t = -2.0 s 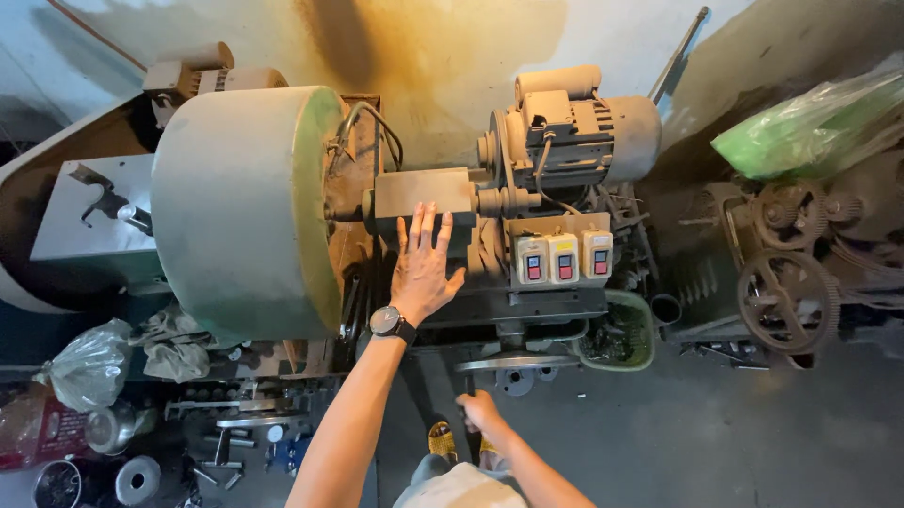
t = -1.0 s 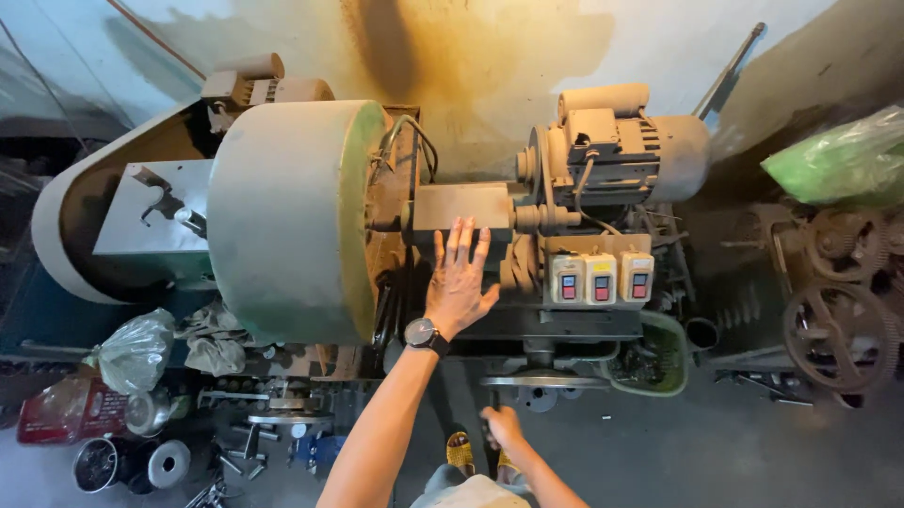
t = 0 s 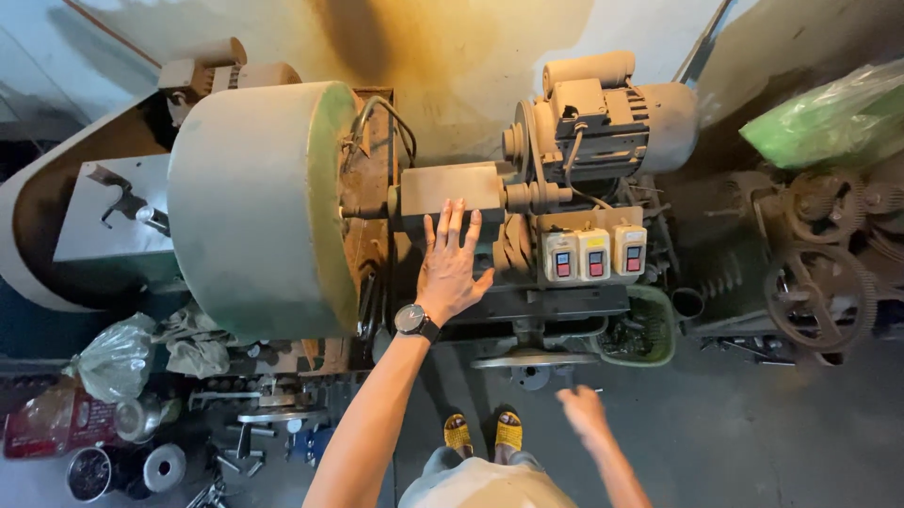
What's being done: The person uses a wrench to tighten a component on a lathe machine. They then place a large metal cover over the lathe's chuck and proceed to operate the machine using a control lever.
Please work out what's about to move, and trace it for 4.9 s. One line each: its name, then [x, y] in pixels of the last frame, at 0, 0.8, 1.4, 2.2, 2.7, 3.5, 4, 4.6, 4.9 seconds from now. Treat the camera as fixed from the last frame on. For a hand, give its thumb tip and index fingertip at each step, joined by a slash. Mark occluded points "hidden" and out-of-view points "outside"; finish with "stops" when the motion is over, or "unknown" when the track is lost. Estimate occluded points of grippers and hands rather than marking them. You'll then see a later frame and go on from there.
right hand: [559, 394]/[565, 398] [574, 394]/[580, 400] [503, 397]/[505, 404] [587, 388]/[591, 395] [491, 395]/[492, 401] [584, 391]/[589, 400] [479, 401]/[482, 407] [590, 393]/[595, 401] [576, 397]/[579, 406]

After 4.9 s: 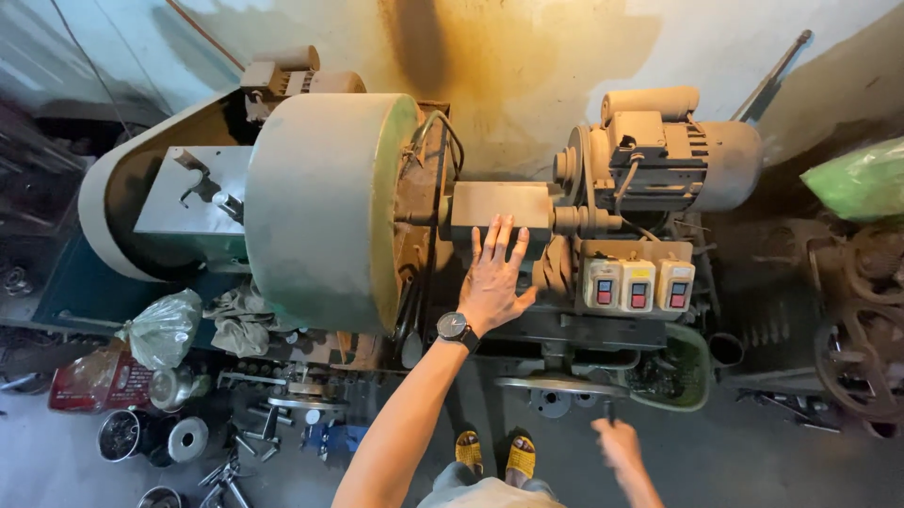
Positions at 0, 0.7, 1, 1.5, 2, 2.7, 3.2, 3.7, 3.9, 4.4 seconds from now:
right hand: [596, 423]/[599, 433] [584, 423]/[590, 431] [611, 420]/[615, 431] [497, 410]/[501, 418] [595, 421]/[601, 431] [499, 412]/[501, 420] [588, 421]/[594, 427] [571, 421]/[573, 431] [506, 412]/[510, 419] [586, 425]/[592, 432]

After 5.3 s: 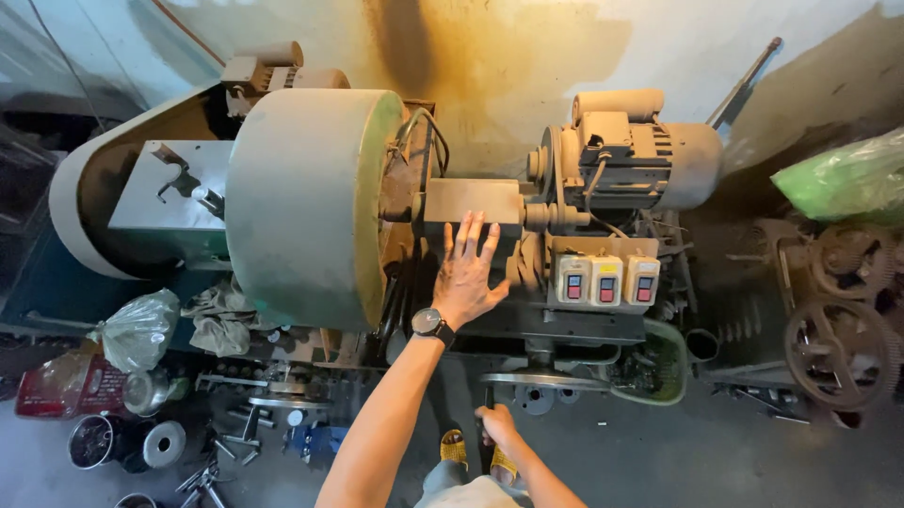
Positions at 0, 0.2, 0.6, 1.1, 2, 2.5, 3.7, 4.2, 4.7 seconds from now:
large metal handwheel with black crank handle: [544, 380] [544, 380] [538, 382] [548, 380] [546, 389] [521, 371] [521, 371] [552, 383] [551, 383]
sliding grinding spindle block with motor: [473, 206] [478, 204] [481, 205] [478, 205] [484, 207] [484, 207] [484, 207] [513, 196] [501, 201]
left hand: [507, 284]/[495, 224] [510, 283]/[498, 223] [517, 287]/[503, 224] [512, 284]/[499, 224] [448, 381]/[446, 354] [279, 380]/[271, 394] [429, 382]/[423, 354] [525, 255]/[522, 202] [522, 270]/[514, 206]
right hand: [480, 411]/[483, 419] [523, 417]/[527, 425] [590, 416]/[595, 423] [489, 409]/[490, 419] [576, 422]/[592, 420] [402, 425]/[404, 414] [582, 387]/[577, 393] [583, 398]/[590, 404] [587, 413]/[593, 420]

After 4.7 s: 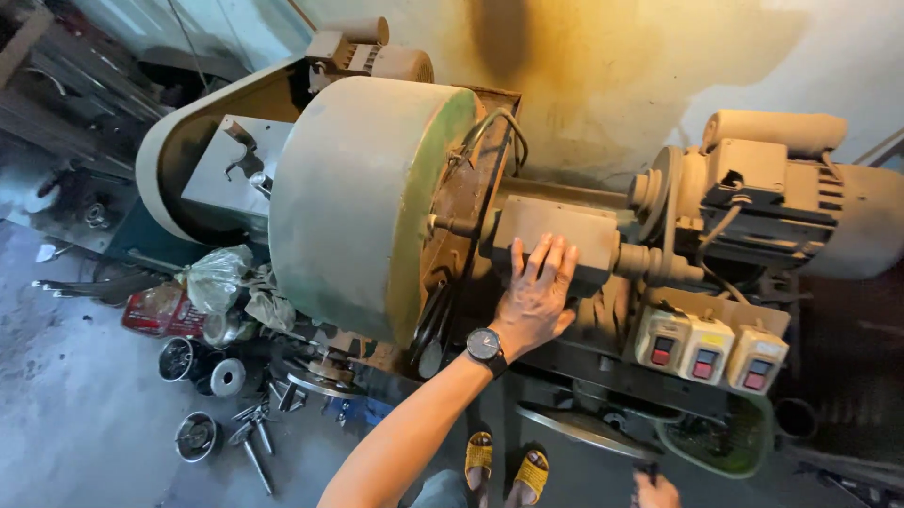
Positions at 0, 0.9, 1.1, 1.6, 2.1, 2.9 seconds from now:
right hand: [627, 468]/[632, 476] [635, 457]/[638, 472] [640, 462]/[640, 479] [519, 422]/[520, 433] [635, 456]/[638, 469] [517, 419]/[517, 428]

